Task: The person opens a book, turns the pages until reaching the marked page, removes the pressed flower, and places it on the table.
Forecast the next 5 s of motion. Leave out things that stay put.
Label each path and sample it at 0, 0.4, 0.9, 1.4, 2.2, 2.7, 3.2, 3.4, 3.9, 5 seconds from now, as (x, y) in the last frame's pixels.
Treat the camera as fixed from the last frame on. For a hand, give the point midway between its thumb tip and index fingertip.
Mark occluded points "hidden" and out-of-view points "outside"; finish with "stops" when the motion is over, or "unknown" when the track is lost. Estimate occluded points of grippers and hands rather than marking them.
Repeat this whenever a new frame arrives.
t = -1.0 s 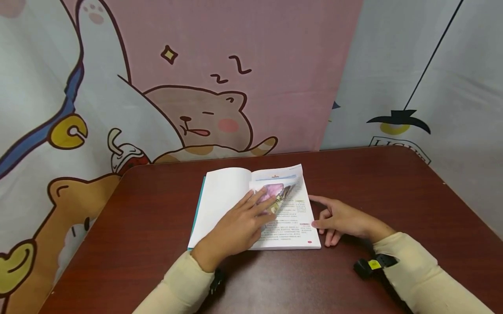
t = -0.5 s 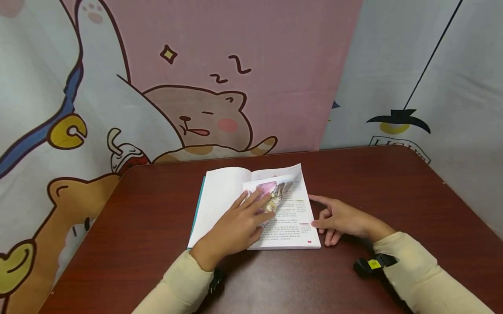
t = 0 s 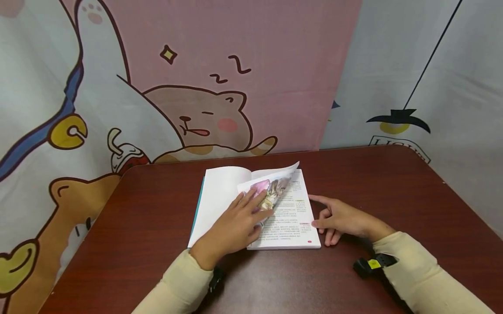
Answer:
left hand: (271, 219) (270, 218) (270, 217) (268, 219) (265, 216) (262, 214) (257, 211) (255, 212) (257, 213) (279, 231)

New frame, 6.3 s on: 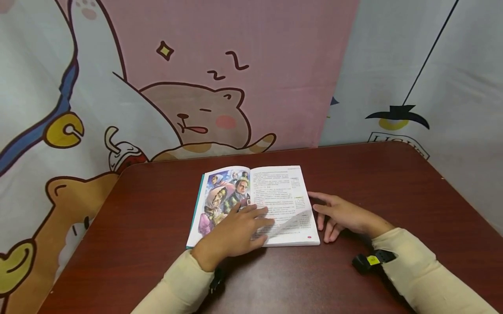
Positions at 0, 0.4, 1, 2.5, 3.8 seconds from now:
left hand: (276, 230) (276, 231) (276, 216) (271, 220) (265, 217)

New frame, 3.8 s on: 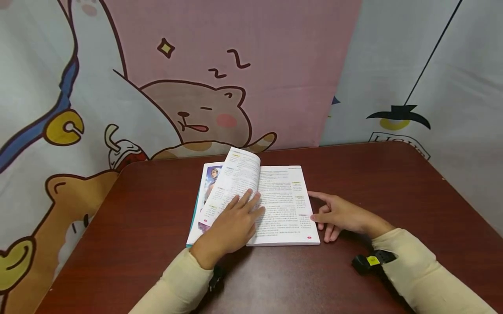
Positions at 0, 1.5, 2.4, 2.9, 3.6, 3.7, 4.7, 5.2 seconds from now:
left hand: (265, 216) (269, 221) (277, 231) (276, 230) (276, 228) (277, 227) (278, 209) (279, 213)

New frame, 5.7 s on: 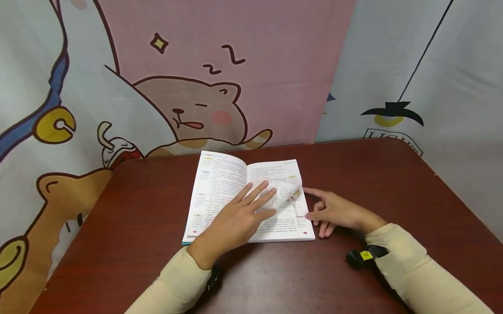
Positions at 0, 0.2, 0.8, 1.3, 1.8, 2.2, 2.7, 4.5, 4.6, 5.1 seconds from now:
left hand: (273, 215) (273, 216) (270, 216) (266, 211) (262, 208) (259, 208) (258, 212) unknown

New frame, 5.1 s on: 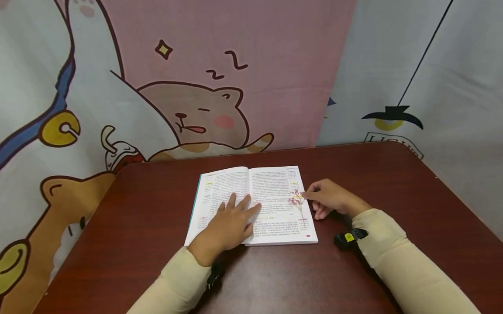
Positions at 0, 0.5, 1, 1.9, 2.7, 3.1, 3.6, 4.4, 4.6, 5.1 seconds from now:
pressed pink flower sprig: (299, 204) (301, 205) (303, 202) (316, 194) (319, 195) (318, 195) (318, 191) stops
right hand: (309, 198) (310, 198) (314, 195) (328, 187) (330, 189) (331, 187) (320, 205) (315, 218) stops

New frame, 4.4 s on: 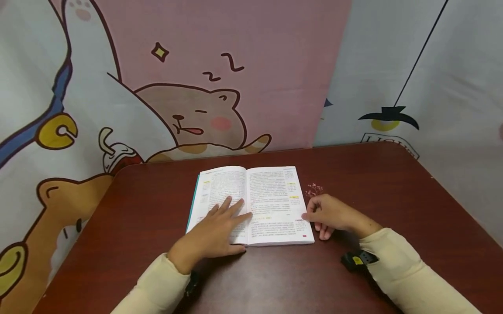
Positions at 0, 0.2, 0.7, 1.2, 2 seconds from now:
left hand: (253, 231) (248, 233) (227, 229) (215, 217) (218, 204)

